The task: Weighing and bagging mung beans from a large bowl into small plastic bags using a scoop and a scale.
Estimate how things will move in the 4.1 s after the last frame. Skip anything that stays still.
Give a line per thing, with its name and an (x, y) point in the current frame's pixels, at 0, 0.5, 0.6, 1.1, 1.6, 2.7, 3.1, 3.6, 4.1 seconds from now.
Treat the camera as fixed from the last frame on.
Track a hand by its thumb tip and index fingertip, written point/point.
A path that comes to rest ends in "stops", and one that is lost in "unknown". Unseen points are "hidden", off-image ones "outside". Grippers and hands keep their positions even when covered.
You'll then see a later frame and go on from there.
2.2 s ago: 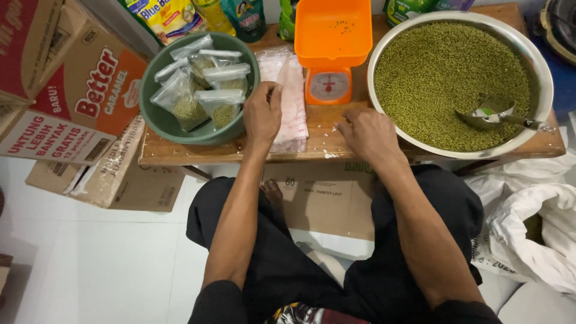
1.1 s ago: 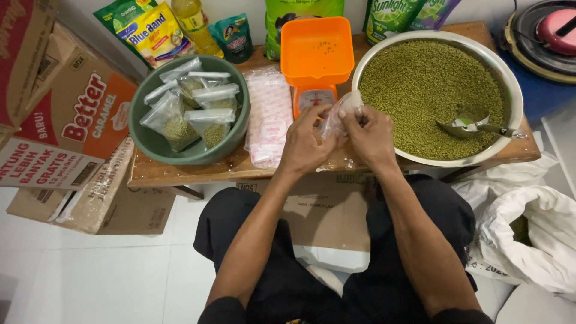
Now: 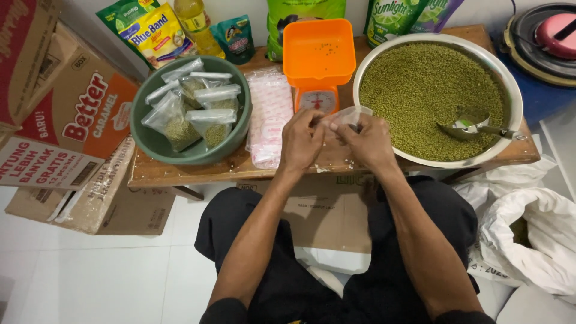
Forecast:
small clear plastic bag: (342, 121) (338, 122) (338, 123) (328, 125) (340, 131) (333, 120) (338, 125) (333, 124) (330, 118)
left hand: (323, 125)/(325, 115) (324, 118)/(329, 110) (322, 125)/(320, 107) (315, 116)/(318, 114) (325, 128)/(327, 134) (325, 118)/(324, 118) (319, 117)/(319, 125) (324, 121)/(318, 120) (329, 129)/(328, 120)
right hand: (333, 127)/(338, 134) (356, 123)/(357, 114) (353, 122)/(358, 121) (342, 131)/(348, 134) (353, 126)/(360, 98) (348, 117)/(344, 109) (357, 122)/(357, 95) (339, 133)/(354, 105) (345, 120)/(346, 115)

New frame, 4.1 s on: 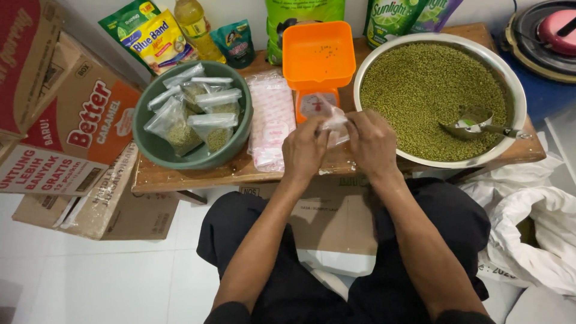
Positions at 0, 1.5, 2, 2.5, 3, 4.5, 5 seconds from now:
small clear plastic bag: (330, 121) (328, 116) (331, 121) (333, 130) (332, 122) (371, 105) (456, 107)
left hand: (329, 132)/(328, 123) (328, 123)/(321, 122) (331, 121)/(313, 122) (319, 118)/(322, 124) (323, 126)/(319, 124) (369, 88)/(368, 93) (456, 86)/(456, 83)
right hand: (345, 122)/(347, 118) (344, 130)/(351, 117) (352, 120)/(354, 117) (348, 123)/(353, 110) (342, 133)/(352, 118) (383, 100)/(384, 95) (469, 105)/(471, 100)

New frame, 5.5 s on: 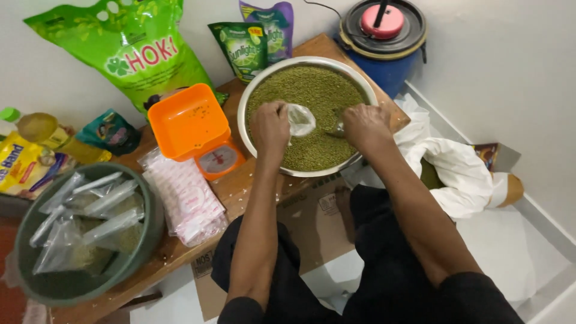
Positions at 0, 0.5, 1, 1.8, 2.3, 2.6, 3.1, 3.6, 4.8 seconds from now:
small clear plastic bag: (300, 121) (300, 121) (300, 127) (313, 127) (317, 125) (316, 123) (322, 126) (321, 125) (314, 128)
metal scoop: (340, 128) (345, 125) (341, 125) (343, 118) (352, 114) (345, 128) (343, 128) (348, 122) (340, 123)
left hand: (286, 107)/(286, 107) (285, 109)/(288, 111) (289, 115)/(287, 115) (302, 115)/(303, 115) (304, 115)/(304, 117) (311, 114)/(312, 114) (323, 116)/(323, 116) (314, 116)/(312, 111) (316, 133)/(310, 120)
right hand: (346, 124)/(351, 129) (366, 126)/(366, 132) (366, 135)/(368, 140) (355, 135)/(357, 140) (374, 135)/(378, 135) (369, 146)/(374, 147) (369, 137)/(376, 138) (376, 126)/(384, 133) (324, 133)/(336, 123)

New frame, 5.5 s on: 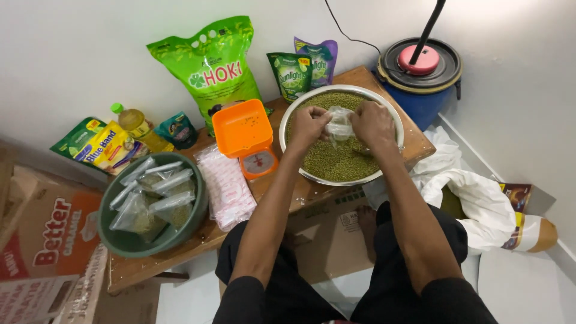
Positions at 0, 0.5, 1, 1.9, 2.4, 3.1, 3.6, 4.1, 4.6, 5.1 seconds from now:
small clear plastic bag: (339, 124) (309, 104) (243, 102) (233, 122) (241, 120) (241, 120) (241, 120) (241, 120) (244, 117) (250, 108)
left hand: (331, 115)/(328, 115) (292, 95)/(293, 103) (217, 98)/(221, 105) (205, 113)/(202, 115) (208, 147)/(201, 141) (229, 185)/(222, 175) (225, 174)/(220, 163) (221, 128)/(217, 121) (234, 111)/(228, 106) (236, 101)/(239, 99)
right hand: (349, 117)/(353, 119) (311, 102)/(318, 88) (245, 85)/(248, 83) (230, 104)/(240, 101) (263, 118)/(271, 112) (283, 157)/(285, 151) (278, 150)/(281, 146) (259, 119)/(266, 118) (246, 108)/(259, 114) (263, 104)/(266, 107)

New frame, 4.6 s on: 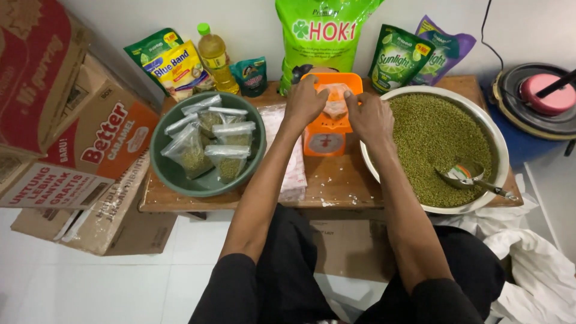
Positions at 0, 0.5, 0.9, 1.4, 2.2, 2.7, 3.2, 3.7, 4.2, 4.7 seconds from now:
small clear plastic bag: (335, 101) (350, 95) (394, 109) (429, 137) (434, 161) (439, 160) stops
metal scoop: (462, 175) (462, 175) (462, 175) (462, 175) (448, 178) (456, 175) (451, 171) (458, 163) (484, 163) (463, 173)
left hand: (325, 89)/(318, 80) (340, 82)/(343, 80) (386, 97)/(392, 89) (438, 125)/(420, 126) (434, 152)/(424, 154) (441, 152)/(431, 150) (441, 144)/(431, 145) (440, 143)/(430, 146) (442, 145)/(432, 148) (445, 146)/(435, 149)
right hand: (346, 93)/(353, 104) (366, 96)/(366, 99) (413, 104)/(409, 110) (449, 130)/(444, 130) (470, 177)/(478, 172) (489, 191)/(482, 194) (477, 194)/(472, 198) (464, 189)/(464, 188) (503, 198)/(504, 193) (498, 203)/(500, 200)

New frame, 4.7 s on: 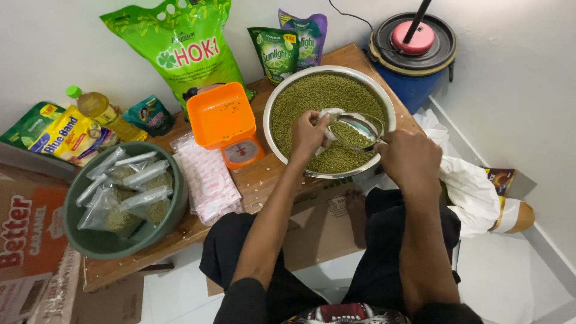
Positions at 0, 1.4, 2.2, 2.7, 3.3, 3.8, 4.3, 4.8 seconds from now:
small clear plastic bag: (328, 126) (332, 131) (328, 110) (317, 108) (241, 95) (215, 106) (208, 114) (208, 120)
metal scoop: (355, 132) (357, 142) stops
left hand: (328, 115)/(325, 121) (325, 132)/(315, 123) (321, 114)/(318, 106) (301, 98)/(306, 100) (216, 88)/(223, 90) (195, 98)/(197, 101) (191, 112)/(181, 98) (189, 156)/(177, 141)
right hand: (380, 148)/(383, 144) (370, 139)/(371, 142) (345, 109)/(347, 113) (333, 98)/(339, 108) (257, 88)/(269, 99) (225, 99)/(237, 108) (217, 104)/(236, 114) (239, 133)/(248, 126)

